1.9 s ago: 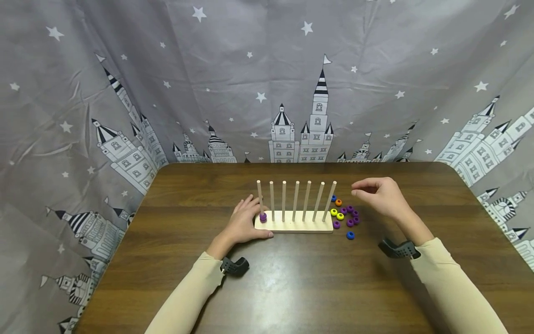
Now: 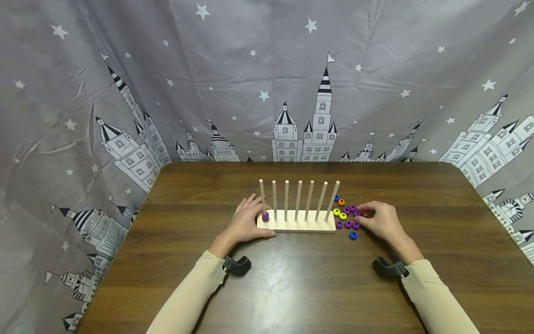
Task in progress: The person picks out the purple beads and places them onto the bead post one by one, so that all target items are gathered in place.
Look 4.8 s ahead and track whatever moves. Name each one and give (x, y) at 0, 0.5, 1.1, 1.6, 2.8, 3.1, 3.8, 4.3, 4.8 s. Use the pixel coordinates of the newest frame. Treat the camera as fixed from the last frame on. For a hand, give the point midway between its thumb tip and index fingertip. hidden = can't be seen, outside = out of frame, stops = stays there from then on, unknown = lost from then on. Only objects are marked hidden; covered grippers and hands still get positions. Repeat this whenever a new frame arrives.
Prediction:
purple bead: (358, 213) (359, 213) (361, 211) (359, 210) (350, 183) (345, 173) (325, 159) (306, 160) (286, 159)
right hand: (346, 214) (349, 213) (349, 211) (348, 210) (338, 184) (332, 174) (314, 160) (295, 161) (275, 161)

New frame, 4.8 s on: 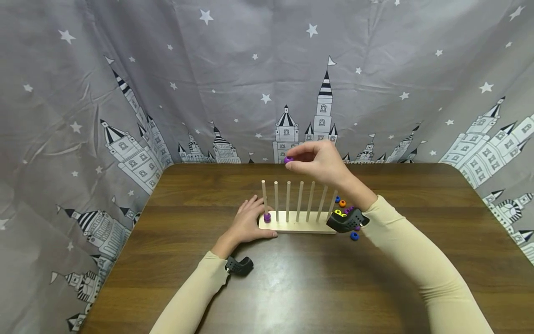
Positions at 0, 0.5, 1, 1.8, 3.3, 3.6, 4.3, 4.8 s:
purple bead: (288, 161) (273, 166) (265, 173) (264, 179) (264, 183) (263, 183) (267, 213) (267, 213)
right hand: (277, 162) (262, 168) (255, 175) (253, 181) (254, 184) (254, 184) (254, 183) (263, 175)

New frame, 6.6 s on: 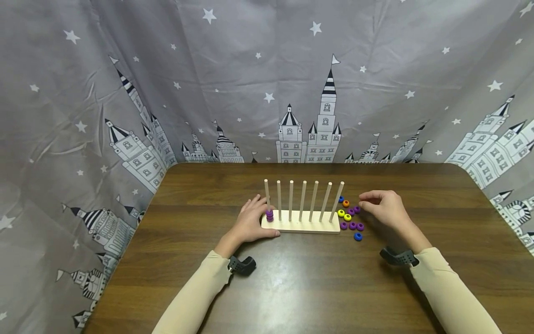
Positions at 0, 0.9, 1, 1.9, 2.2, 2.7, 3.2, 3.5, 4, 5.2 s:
purple bead: (357, 210) (357, 210) (357, 210) (357, 209) (357, 209) (356, 209) (358, 207) (359, 205) (358, 205) (354, 184)
right hand: (350, 200) (348, 208) (348, 208) (348, 209) (348, 210) (345, 209) (346, 208) (347, 206) (347, 206) (341, 185)

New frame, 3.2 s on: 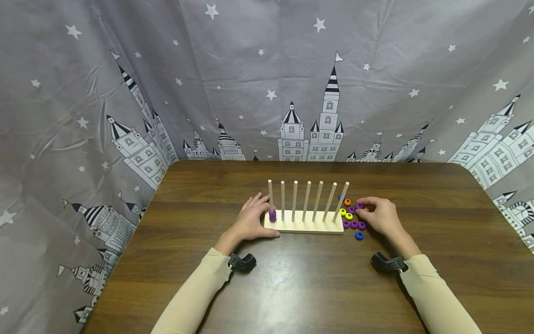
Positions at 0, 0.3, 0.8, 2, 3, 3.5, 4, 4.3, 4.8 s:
purple bead: (360, 206) (361, 204) (359, 204) (356, 183) (318, 159) (292, 164) (275, 168) (271, 172) (269, 176)
right hand: (347, 207) (349, 205) (348, 205) (343, 184) (307, 160) (281, 167) (263, 170) (259, 174) (258, 178)

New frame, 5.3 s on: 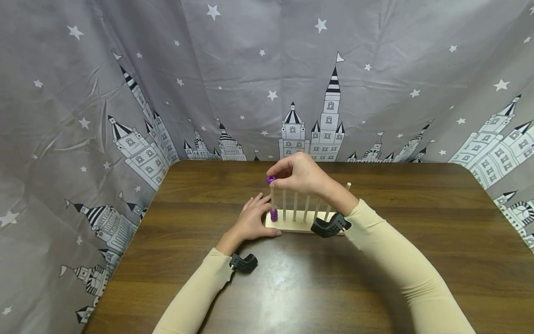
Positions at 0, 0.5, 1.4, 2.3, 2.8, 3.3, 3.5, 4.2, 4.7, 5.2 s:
purple bead: (271, 179) (272, 181) (271, 187) (273, 209) stops
right hand: (260, 181) (260, 182) (261, 181) (262, 177) (295, 164) (326, 169) (333, 174) (352, 200) (352, 216) (351, 223)

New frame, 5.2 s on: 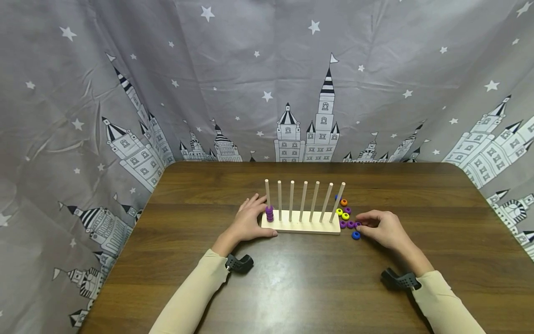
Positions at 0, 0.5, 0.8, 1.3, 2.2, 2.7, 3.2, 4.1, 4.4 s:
purple bead: (358, 225) (358, 225) (358, 225) (360, 223) (362, 221) (361, 219) (361, 215) (356, 178) (351, 169)
right hand: (347, 223) (346, 224) (346, 225) (348, 223) (349, 221) (348, 219) (348, 215) (344, 179) (340, 170)

